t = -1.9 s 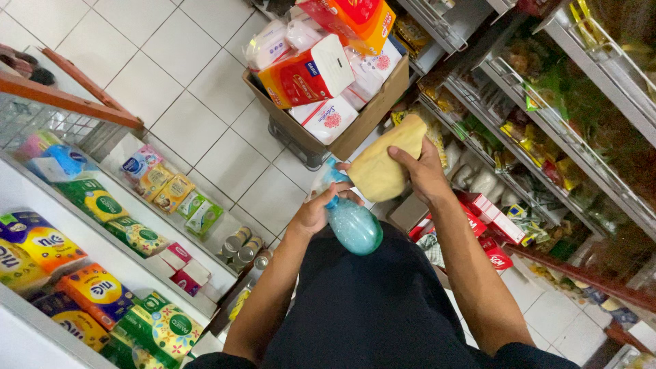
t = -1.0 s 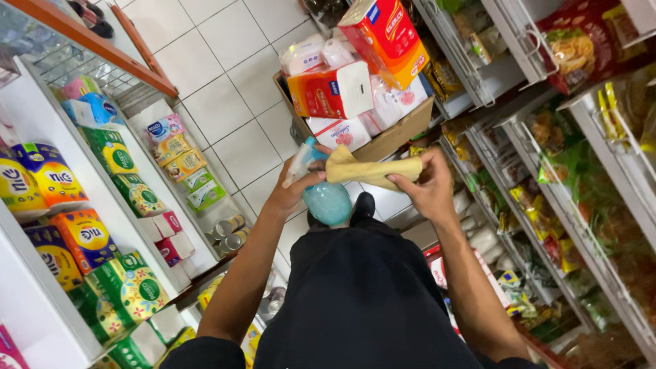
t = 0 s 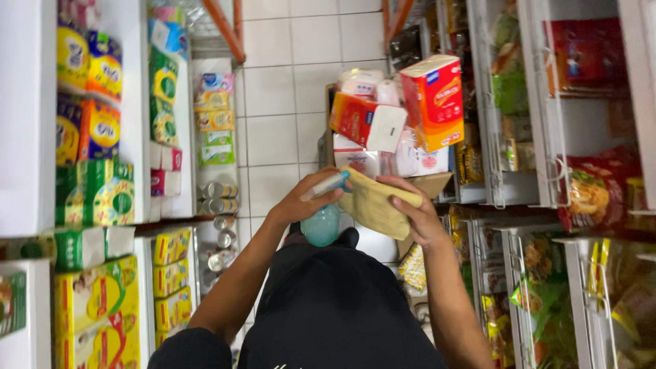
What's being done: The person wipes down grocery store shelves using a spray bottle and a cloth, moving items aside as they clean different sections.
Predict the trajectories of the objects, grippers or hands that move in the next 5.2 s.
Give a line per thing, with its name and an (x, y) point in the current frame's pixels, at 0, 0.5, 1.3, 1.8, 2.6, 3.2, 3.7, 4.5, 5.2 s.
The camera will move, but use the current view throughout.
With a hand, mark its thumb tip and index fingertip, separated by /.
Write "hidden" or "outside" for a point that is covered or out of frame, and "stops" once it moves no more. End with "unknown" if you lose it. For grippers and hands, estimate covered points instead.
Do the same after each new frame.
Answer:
teal spray bottle: (321, 215) (278, 241) (244, 217) (203, 187) (121, 46) outside outside outside outside
yellow cloth: (377, 204) (331, 180) (274, 137) (229, 116) outside outside outside outside outside
left hand: (342, 193)/(347, 190) (304, 204)/(301, 203) (266, 170)/(266, 168) (207, 139)/(206, 149) (109, 6)/outside outside outside outside outside
right hand: (394, 202)/(382, 183) (351, 172)/(340, 169) (299, 125)/(285, 128) (248, 101)/(240, 103) outside outside outside outside outside

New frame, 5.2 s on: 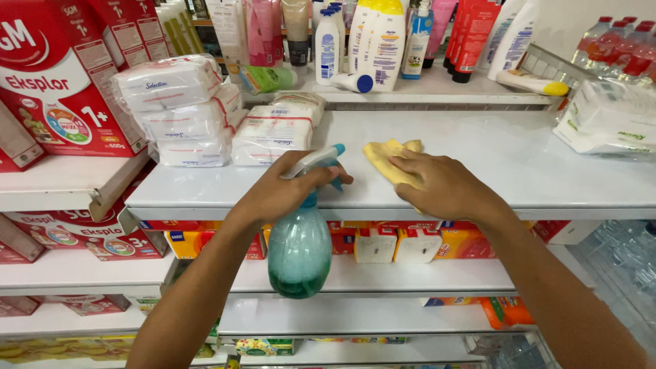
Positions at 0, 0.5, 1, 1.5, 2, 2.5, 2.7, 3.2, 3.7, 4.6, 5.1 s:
teal spray bottle: (301, 238) (295, 245) (299, 241) (297, 241) (291, 241) (347, 243) (383, 243) (436, 244) (434, 237) (517, 236) (496, 246)
yellow cloth: (395, 161) (346, 153) (338, 133) (417, 142) (391, 163) (369, 150) (398, 154) (510, 141) (505, 166) outside (640, 178)
left hand: (330, 172)/(340, 178) (321, 188)/(325, 190) (321, 177)/(328, 181) (326, 182)/(326, 187) (321, 182)/(325, 182) (378, 189)/(379, 188) (403, 189)/(403, 189) (453, 189)/(449, 190) (449, 185)/(447, 186) (548, 190)/(545, 191) (510, 205)/(510, 192)
right hand: (399, 190)/(394, 162) (371, 166)/(351, 153) (364, 146)/(342, 143) (448, 158)/(429, 142) (416, 182)/(392, 170) (382, 172)/(369, 159) (416, 174)/(402, 163) (511, 158)/(509, 161) (532, 186)/(511, 174) outside (606, 200)/(621, 173)

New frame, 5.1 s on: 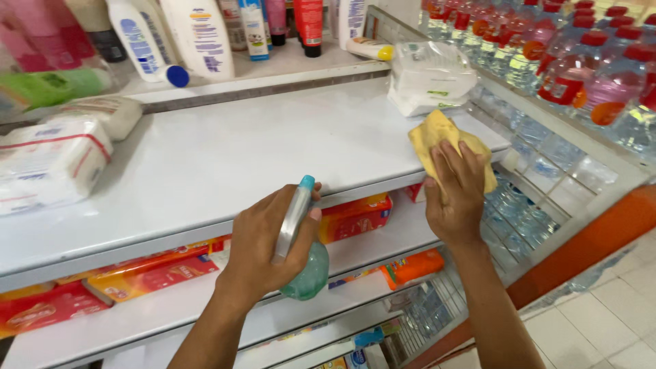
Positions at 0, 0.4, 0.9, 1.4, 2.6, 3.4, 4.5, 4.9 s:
teal spray bottle: (304, 262) (218, 315) (151, 336) (117, 359) outside outside outside outside
yellow cloth: (447, 147) (252, 196) (256, 195) (135, 226) outside outside outside outside
left hand: (313, 212)/(316, 195) (212, 273)/(200, 236) (140, 296)/(125, 255) (105, 327)/(107, 301) outside outside outside outside
right hand: (425, 173)/(431, 144) (257, 239)/(233, 215) (265, 224)/(243, 210) (164, 253)/(118, 247) outside outside outside outside

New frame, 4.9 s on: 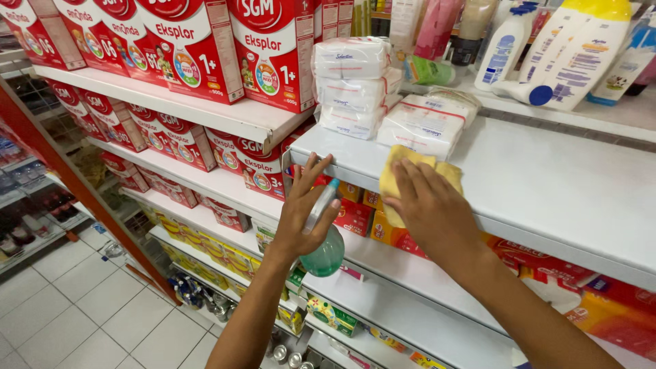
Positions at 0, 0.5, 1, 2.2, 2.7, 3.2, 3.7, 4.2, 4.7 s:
teal spray bottle: (323, 244) (335, 243) (410, 270) (609, 355) outside outside outside outside outside
yellow cloth: (418, 176) (403, 169) (546, 213) outside outside outside outside stops
left hand: (337, 203)/(336, 192) (350, 209)/(350, 194) (435, 242)/(432, 230) outside outside outside outside outside outside
right hand: (387, 203)/(399, 165) (365, 188)/(374, 155) (492, 231)/(518, 197) outside outside outside outside outside outside

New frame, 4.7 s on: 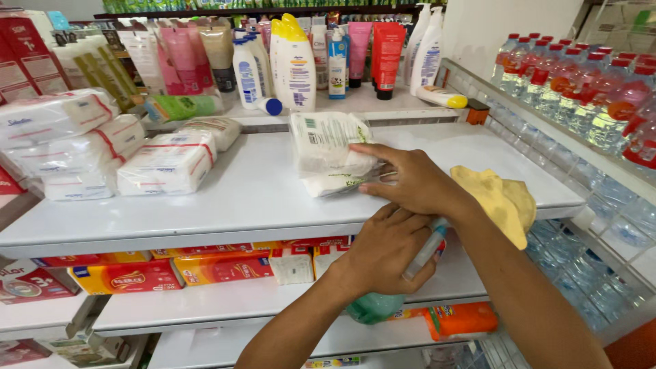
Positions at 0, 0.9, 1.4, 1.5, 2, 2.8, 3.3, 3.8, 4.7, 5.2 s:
teal spray bottle: (382, 297) (375, 268) (374, 270) (374, 269) (402, 256) (432, 236) (433, 236) (419, 253) (391, 282) (392, 282)
yellow cloth: (498, 201) (441, 161) (444, 139) (446, 135) (464, 151) (490, 141) (435, 145) (501, 171) (435, 185) (495, 161)
left hand: (429, 264)/(431, 236) (421, 219)/(408, 221) (419, 215)/(406, 219) (419, 213)/(411, 217) (446, 197)/(444, 191) (427, 148)/(443, 165) (428, 146)/(441, 163) (471, 175)/(463, 195) (425, 222)/(416, 225) (418, 233)/(414, 232)
right hand: (363, 191)/(354, 139) (446, 159)/(443, 153) (452, 154)/(445, 146) (456, 152)/(450, 147) (478, 167)/(463, 158) (495, 156)/(481, 148) (441, 159)/(432, 154) (507, 181)/(504, 171) (447, 201)/(438, 193) (498, 175)/(493, 173)

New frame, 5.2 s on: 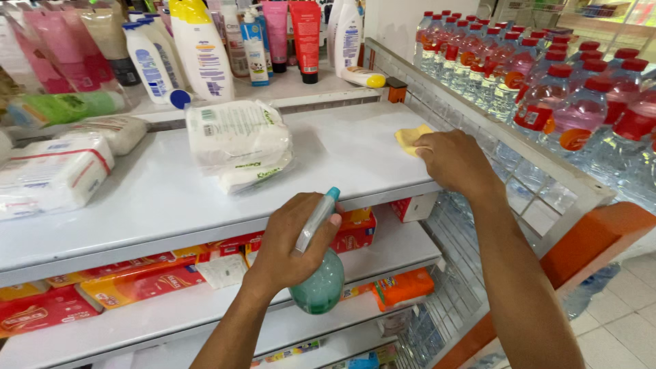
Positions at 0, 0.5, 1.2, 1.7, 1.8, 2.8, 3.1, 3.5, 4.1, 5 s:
teal spray bottle: (317, 271) (193, 316) (295, 258) (362, 238) (373, 235) (301, 280) (199, 309) (94, 342) (60, 340) (63, 340)
yellow cloth: (414, 139) (428, 180) (428, 180) (428, 180) (428, 180) (384, 182) (331, 167) (218, 161) (238, 152) (285, 146)
stack of white tissue packs with green print: (239, 144) (239, 144) (371, 125) (406, 120) (411, 117) stops
left hand: (338, 219)/(337, 217) (206, 249)/(217, 248) (325, 183)/(322, 149) (404, 168)/(397, 167) (418, 163)/(402, 154) (322, 206)/(325, 206) (206, 230)/(213, 219) (114, 263)/(118, 244) (91, 269)/(99, 249) (92, 272)/(98, 260)
right hand: (418, 152)/(415, 150) (315, 179)/(326, 131) (390, 153)/(400, 113) (419, 161)/(444, 117) (423, 152)/(448, 119) (388, 172)/(398, 152) (302, 181)/(311, 174) (198, 190)/(216, 191) (247, 165)/(253, 165) (290, 160)/(297, 157)

